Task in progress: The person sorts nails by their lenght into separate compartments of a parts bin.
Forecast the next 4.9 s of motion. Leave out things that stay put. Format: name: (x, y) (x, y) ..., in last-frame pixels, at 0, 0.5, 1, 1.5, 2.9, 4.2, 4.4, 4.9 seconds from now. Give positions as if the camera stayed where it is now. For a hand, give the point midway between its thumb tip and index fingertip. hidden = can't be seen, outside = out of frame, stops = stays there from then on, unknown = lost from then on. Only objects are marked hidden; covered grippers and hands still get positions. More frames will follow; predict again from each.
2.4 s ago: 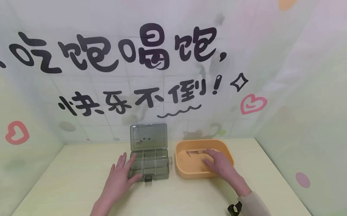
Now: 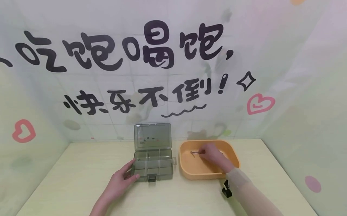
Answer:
long dark nail: hidden (194, 153) (195, 153) (194, 150) (175, 152) (164, 160) (164, 160) (167, 171)
right hand: (194, 155) (195, 155) (194, 154) (194, 151) (173, 152) (164, 162) (163, 160) (165, 158)

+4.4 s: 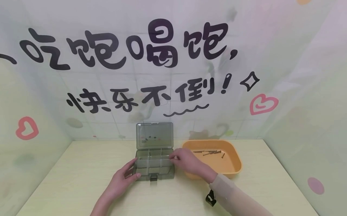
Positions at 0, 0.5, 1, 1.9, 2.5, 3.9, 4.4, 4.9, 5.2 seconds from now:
long dark nail: (165, 159) (169, 171) stops
right hand: (165, 160) (167, 158) (172, 153) (190, 147) (200, 149) (203, 153) stops

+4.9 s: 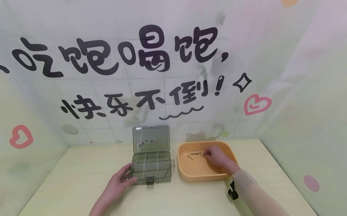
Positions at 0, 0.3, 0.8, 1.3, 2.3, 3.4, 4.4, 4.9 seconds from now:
long dark nail: (203, 154) (199, 154) (196, 152) (189, 152) (169, 159) (162, 164) (161, 173) (161, 173)
right hand: (199, 156) (198, 155) (195, 153) (186, 154) (168, 159) (160, 164) (162, 158) (172, 155)

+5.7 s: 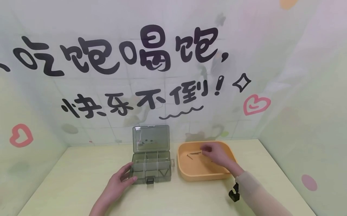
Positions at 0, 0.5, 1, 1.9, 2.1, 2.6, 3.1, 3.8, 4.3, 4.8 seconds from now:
right hand: (196, 151) (202, 152) (196, 151) (195, 156) (195, 156) (194, 156) (195, 158) (195, 157) (194, 155) (190, 156)

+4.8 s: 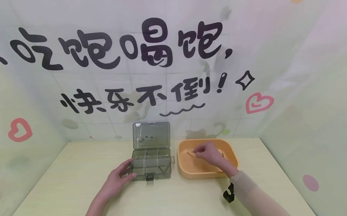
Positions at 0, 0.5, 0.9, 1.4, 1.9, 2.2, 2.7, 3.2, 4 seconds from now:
long dark nail: (192, 152) (187, 151) (181, 153) (172, 157) (168, 164) (164, 161) (165, 169) stops
right hand: (190, 154) (186, 153) (181, 156) (173, 160) (168, 163) (167, 163) (165, 160) (168, 159) (188, 149)

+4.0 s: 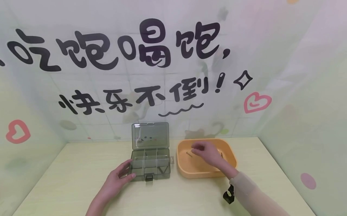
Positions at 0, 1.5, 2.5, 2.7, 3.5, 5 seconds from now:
long dark nail: hidden (206, 150) (207, 152) (207, 152) (207, 153) (196, 150)
right hand: (187, 149) (205, 150) (208, 151) (208, 153) (207, 157) (194, 151)

